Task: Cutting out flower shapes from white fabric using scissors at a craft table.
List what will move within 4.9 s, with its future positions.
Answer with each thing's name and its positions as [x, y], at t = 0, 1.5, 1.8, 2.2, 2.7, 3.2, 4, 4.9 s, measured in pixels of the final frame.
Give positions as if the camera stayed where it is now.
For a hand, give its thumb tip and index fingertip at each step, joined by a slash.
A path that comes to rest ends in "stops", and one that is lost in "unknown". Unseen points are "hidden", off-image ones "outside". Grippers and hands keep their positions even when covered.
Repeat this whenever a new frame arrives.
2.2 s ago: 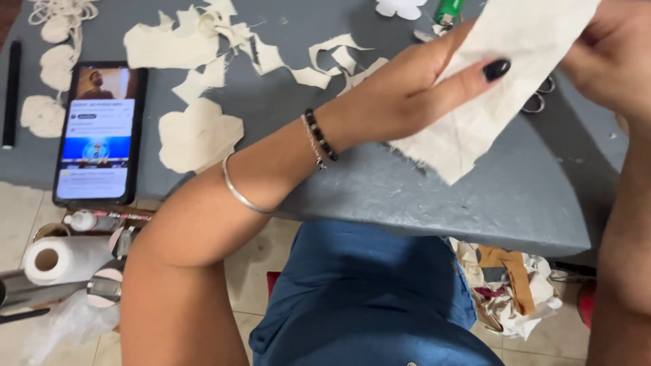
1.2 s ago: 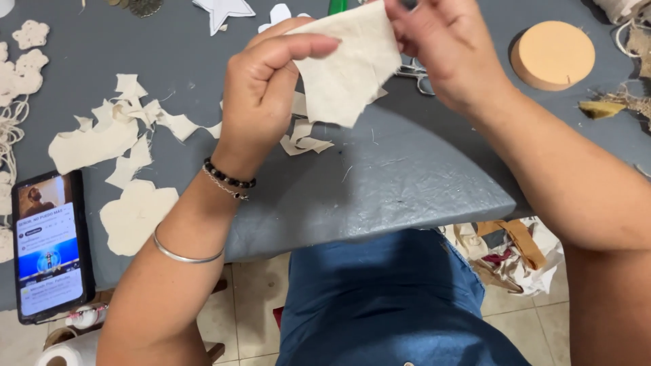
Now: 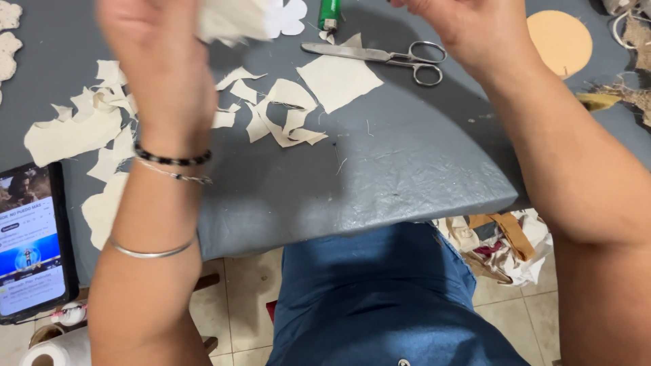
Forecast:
cream fabric strip: [236, 18] hidden outside [300, 2] outside [293, 5] [295, 13] [302, 17]
white paper flower template: [287, 17] hidden [247, 0] outside outside outside outside outside

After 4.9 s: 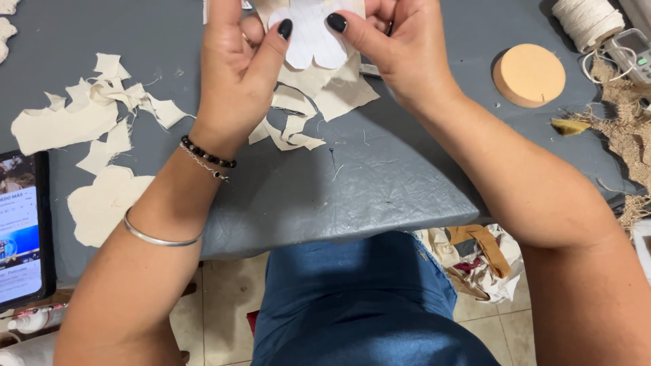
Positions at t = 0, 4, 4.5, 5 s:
cream fabric strip: [313, 51] [314, 84] stops
white paper flower template: [313, 34] [309, 56] stops
blue-headed sewing pin: [333, 157] hidden [320, 61] hidden
left hand: [286, 22]/outside [304, 52]/[303, 36] [309, 59]/[321, 41] [309, 46]/[312, 42]

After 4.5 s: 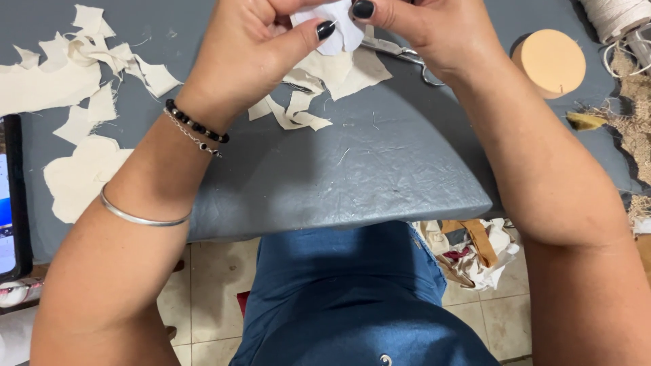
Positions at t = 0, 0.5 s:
left hand: [330, 26]/[345, 6] [331, 10]/[335, 6]
right hand: [357, 9]/[388, 6] [351, 11]/[363, 17]

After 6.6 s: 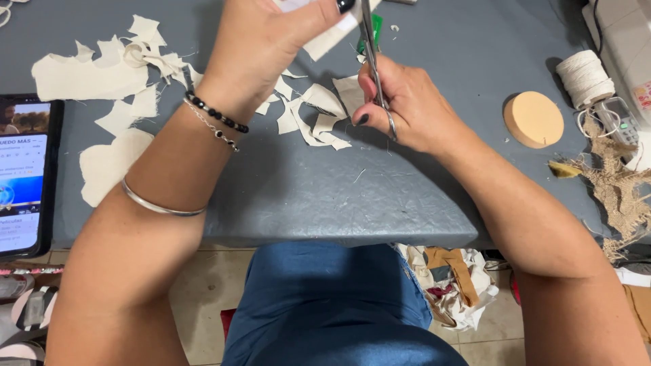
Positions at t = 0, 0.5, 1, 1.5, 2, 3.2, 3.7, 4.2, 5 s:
cream fabric strip: hidden hidden [324, 36] [317, 34] [331, 23] [335, 12] [343, 20] stops
white paper flower template: hidden hidden [321, 12] [319, 13] [336, 4] [360, 11] [368, 22] [354, 10] [350, 7]
metal scissors: [373, 61] [367, 62] [371, 61] [368, 60] [379, 53] [396, 71] [402, 84] [398, 52] [400, 45]
blue-headed sewing pin: hidden hidden hidden hidden hidden [360, 26] [370, 40] [348, 23] [345, 23]
right hand: [357, 115]/[374, 95] [351, 113]/[376, 96] [357, 114]/[377, 96] [352, 111]/[378, 94] [362, 107]/[383, 91] [370, 96]/[387, 86] [380, 104]/[382, 83] [374, 95]/[395, 80] [375, 98]/[396, 79]

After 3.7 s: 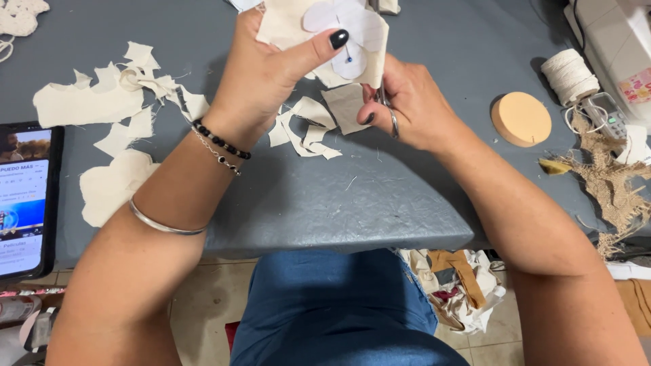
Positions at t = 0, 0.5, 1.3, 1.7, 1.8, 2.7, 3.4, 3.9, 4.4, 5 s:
cream fabric strip: [320, 36] [323, 39] [321, 38] [321, 40] [318, 37] [300, 40] hidden hidden [291, 25] [265, 5]
white paper flower template: [344, 37] [330, 26] [325, 23] [325, 25] [322, 22] [316, 23] hidden hidden [312, 14] outside
metal scissors: [384, 91] [379, 62] [380, 55] [382, 54] [381, 54] [371, 60] [373, 56] [364, 56] [370, 52] [353, 56]
blue-headed sewing pin: [347, 53] [325, 39] [321, 38] [319, 40] [316, 37] hidden hidden hidden hidden hidden
left hand: [338, 34]/[329, 15] [325, 16]/outside [323, 17]/[310, 5] [320, 16]/outside [318, 13]/[307, 1] [292, 3]/[280, 4] unknown
right hand: [363, 112]/[366, 92] [357, 104]/[378, 88] [358, 107]/[379, 87] [365, 100]/[383, 85] [360, 100]/[383, 86] [354, 114]/[373, 91] [359, 107]/[378, 90] [354, 112]/[376, 94] [354, 106]/[377, 93] [339, 121]/[367, 100]

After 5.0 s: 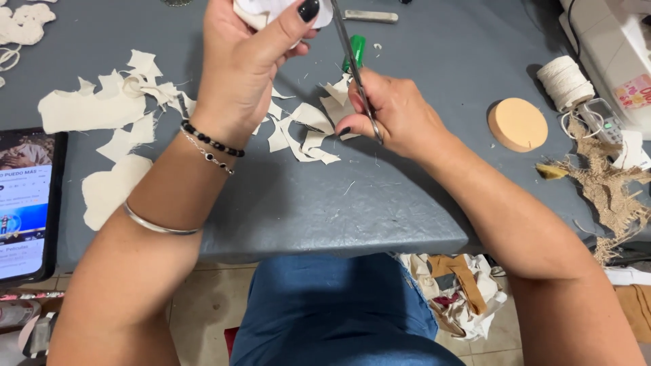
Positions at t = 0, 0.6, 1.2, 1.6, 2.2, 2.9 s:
cream fabric strip: [267, 15] [300, 14] [299, 23] [301, 23] [305, 22] [295, 17]
white paper flower template: [290, 8] [294, 6] [304, 16] [303, 16] [305, 18] [295, 13]
blue-headed sewing pin: hidden [280, 3] [288, 12] [289, 13] [291, 10] hidden
left hand: [310, 9]/outside [321, 21]/outside [328, 29]/[297, 2] [330, 30]/[297, 1] [329, 33]/[303, 4] [313, 23]/[299, 11]
right hand: [338, 127]/[366, 106] [338, 135]/[359, 112] [355, 127]/[354, 113] [351, 136]/[353, 115] [351, 141]/[354, 117] [345, 132]/[364, 113]

